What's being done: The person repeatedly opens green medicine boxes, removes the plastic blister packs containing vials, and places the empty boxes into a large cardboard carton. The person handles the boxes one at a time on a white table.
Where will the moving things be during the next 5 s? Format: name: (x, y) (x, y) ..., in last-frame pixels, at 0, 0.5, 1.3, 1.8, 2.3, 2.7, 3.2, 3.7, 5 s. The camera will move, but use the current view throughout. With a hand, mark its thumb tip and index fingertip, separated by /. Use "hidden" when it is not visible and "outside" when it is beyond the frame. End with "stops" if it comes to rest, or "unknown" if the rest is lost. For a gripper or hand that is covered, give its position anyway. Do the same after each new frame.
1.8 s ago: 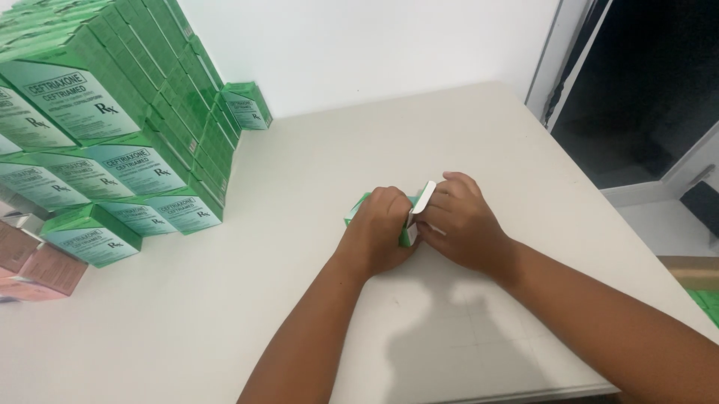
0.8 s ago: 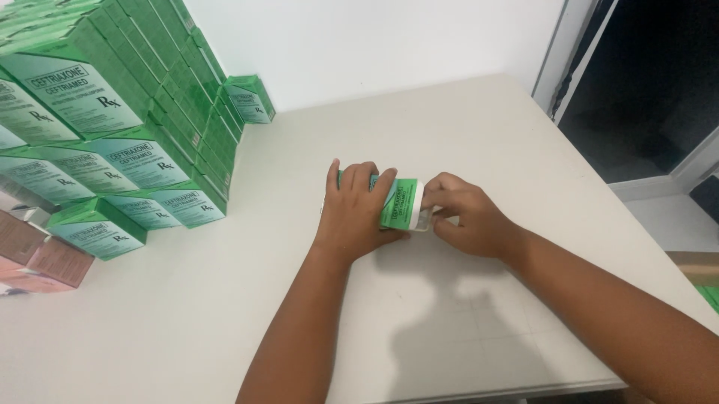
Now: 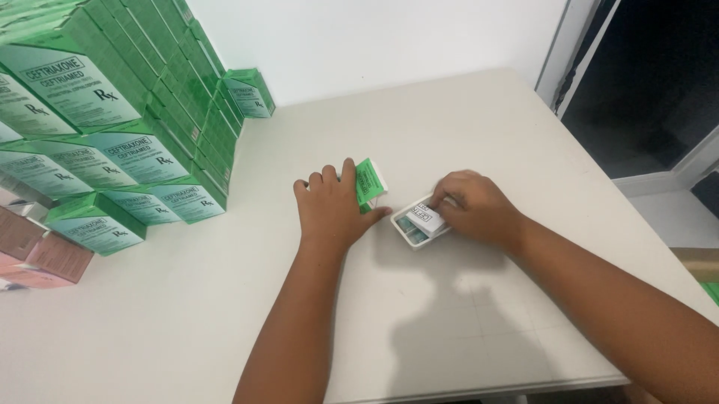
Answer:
green medicine box: (357, 189) (361, 241) (347, 232) (339, 221) stops
folded white leaflet: (426, 217) (433, 188) (394, 238) hidden hidden hidden hidden hidden hidden
dark-capped glass vial: hidden (417, 214) (413, 223) (410, 229) (420, 222) (427, 217) (419, 220) (416, 236) (416, 233)
left hand: (389, 213)/(347, 162) (372, 169)/(347, 159) (363, 195)/(334, 178) (428, 261)/(414, 183) (430, 269)/(412, 192) (427, 270)/(411, 206) (429, 272)/(419, 188) (433, 277)/(413, 178) (432, 277)/(416, 190)
right hand: (440, 208)/(436, 211) (431, 198)/(433, 172) (402, 226)/(397, 206) (416, 221)/(410, 206) (417, 219)/(415, 204) (431, 202)/(413, 188) (417, 203)/(421, 194) (410, 226)/(417, 220) (437, 206)/(414, 183)

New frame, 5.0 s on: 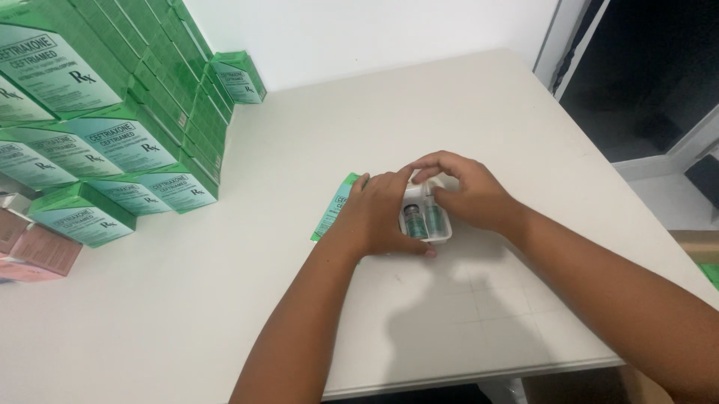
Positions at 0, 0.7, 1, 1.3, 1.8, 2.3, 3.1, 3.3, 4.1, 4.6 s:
green medicine box: (336, 210) (336, 210) (336, 210) (336, 210) (336, 210) (336, 210) (362, 213) (369, 234) (389, 222) (396, 216)
white plastic vial tray: (425, 213) (428, 210) (424, 211) (421, 209) (418, 205) (423, 204) (439, 160) (432, 165) (433, 186) (447, 177)
folded white leaflet: hidden (384, 233) (388, 229) (381, 228) (379, 195) (418, 197) (434, 166) (427, 169) (439, 186) (451, 177)
dark-capped glass vial: (413, 221) (417, 217) (412, 216) (408, 212) (405, 205) hidden hidden hidden hidden hidden
left hand: (430, 265)/(413, 177) (380, 260)/(381, 222) (397, 264)/(418, 194) (392, 259)/(392, 196) (381, 225)/(383, 185) (409, 220)/(415, 201) (376, 190)/(375, 171) (366, 192)/(375, 182) (398, 240)/(394, 191) (406, 234)/(401, 186)
right hand: (434, 193)/(411, 170) (436, 188)/(437, 186) (427, 207)/(426, 186) (428, 210)/(426, 188) (422, 210)/(429, 190) (416, 208)/(427, 184) (438, 163)/(449, 135) (433, 170)/(441, 139) (444, 186)/(438, 167) (457, 172)/(449, 154)

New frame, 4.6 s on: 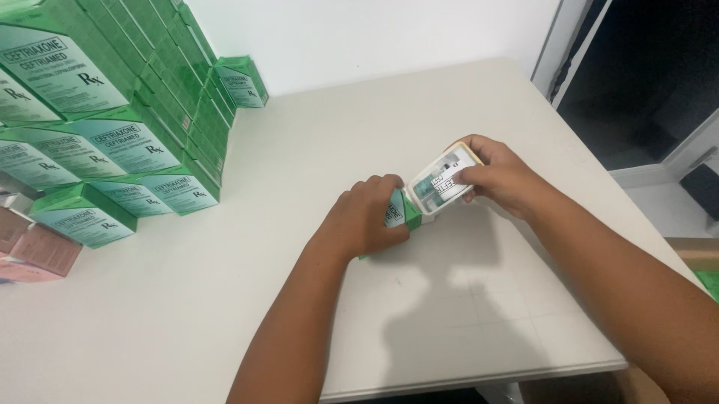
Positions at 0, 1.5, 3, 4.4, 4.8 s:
green medicine box: (394, 215) (406, 206) (414, 193) outside outside
left hand: (404, 236)/(399, 188) (412, 231)/(399, 179) (441, 217)/(413, 157) outside outside
right hand: (454, 175)/(447, 156) (422, 188)/(422, 177) (420, 188)/(416, 168) outside outside

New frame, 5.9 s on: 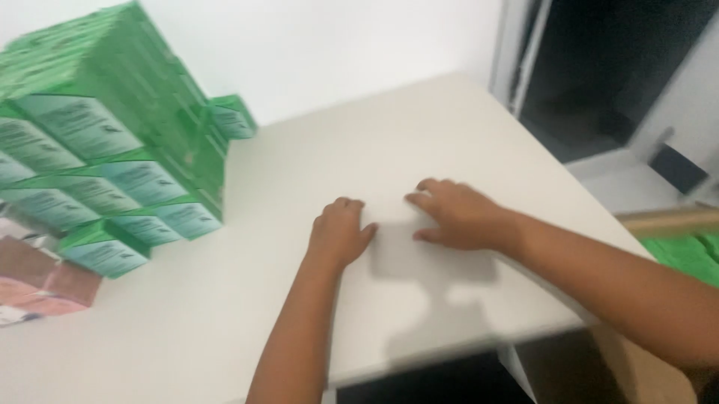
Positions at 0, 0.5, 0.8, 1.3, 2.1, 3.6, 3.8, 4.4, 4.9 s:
green medicine box: (234, 118) (234, 118) (242, 120) (307, 128) (366, 192) (348, 234) (344, 230) (341, 228) (344, 213)
left hand: (373, 227)/(359, 206) (249, 147)/(229, 141) (262, 144)/(237, 133) (306, 142)/(289, 105) (369, 208)/(356, 168) (342, 191)/(348, 192) (337, 217)/(342, 189) (319, 248)/(325, 208) (309, 178)/(319, 216)
right hand: (418, 237)/(411, 196) (269, 171)/(258, 140) (245, 128)/(236, 94) (291, 108)/(302, 111) (375, 178)/(378, 192) (381, 229)/(367, 224) (389, 214)/(377, 213) (390, 211)/(374, 213) (376, 213)/(365, 205)

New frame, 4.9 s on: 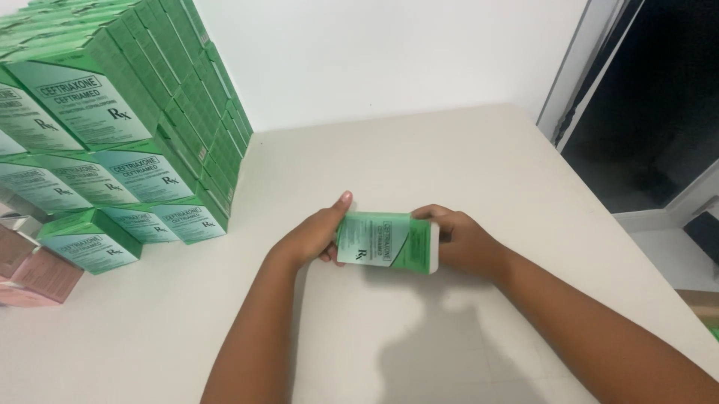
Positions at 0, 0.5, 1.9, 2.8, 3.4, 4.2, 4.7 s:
green medicine box: (380, 241) (392, 222) (384, 201) (362, 210) (352, 215) stops
dark-capped glass vial: hidden hidden (410, 237) (415, 236) (405, 248) (427, 232) (430, 234)
left hand: (347, 197)/(350, 241) (365, 198)/(362, 221) (341, 173)/(354, 200) (329, 198)/(313, 214) (425, 277)/(409, 209) (424, 256)/(413, 202) (423, 255)/(420, 207)
right hand: (417, 248)/(405, 237) (432, 213)/(417, 224) (424, 216)/(413, 201) (472, 199)/(469, 192) (408, 242)/(406, 227) (432, 216)/(413, 211) (424, 220)/(435, 217)

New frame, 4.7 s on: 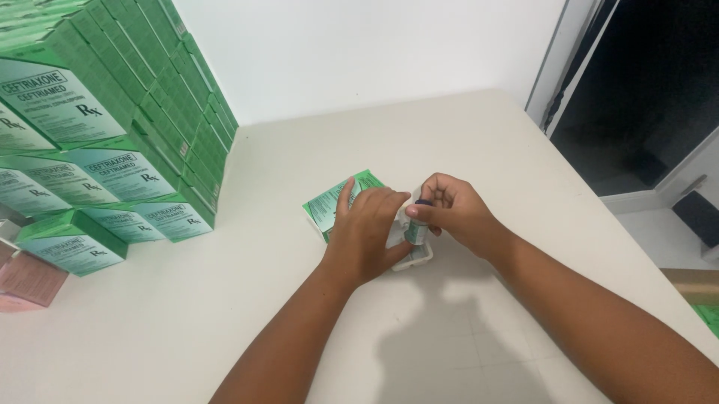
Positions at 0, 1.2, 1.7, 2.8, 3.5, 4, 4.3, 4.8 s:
white plastic vial tray: (410, 242) (406, 247) (409, 241) (414, 242) (405, 239) (408, 245) (409, 257) (406, 253)
folded white leaflet: (443, 195) (443, 195) hidden hidden (440, 200) (404, 243) (405, 258) (405, 246)
dark-capped glass vial: (417, 223) (399, 250) (400, 250) (400, 250) (391, 241) (400, 259) (401, 273) (392, 265)
clear glass ampoule: (419, 252) hidden (413, 240) (414, 237) (404, 240) (415, 257) (417, 273) (407, 274)
left hand: (410, 245)/(406, 196) (406, 283)/(390, 243) (407, 281)/(392, 246) (426, 275)/(399, 252) (414, 257)/(402, 225) (358, 233)/(342, 207) (368, 223)/(343, 197) (341, 197)/(347, 183)
right hand: (410, 210)/(421, 206) (397, 240)/(395, 232) (413, 219)/(413, 218) (419, 203)/(413, 180) (435, 205)/(432, 188) (405, 244)/(390, 228) (403, 247)/(402, 222) (400, 236)/(404, 229)

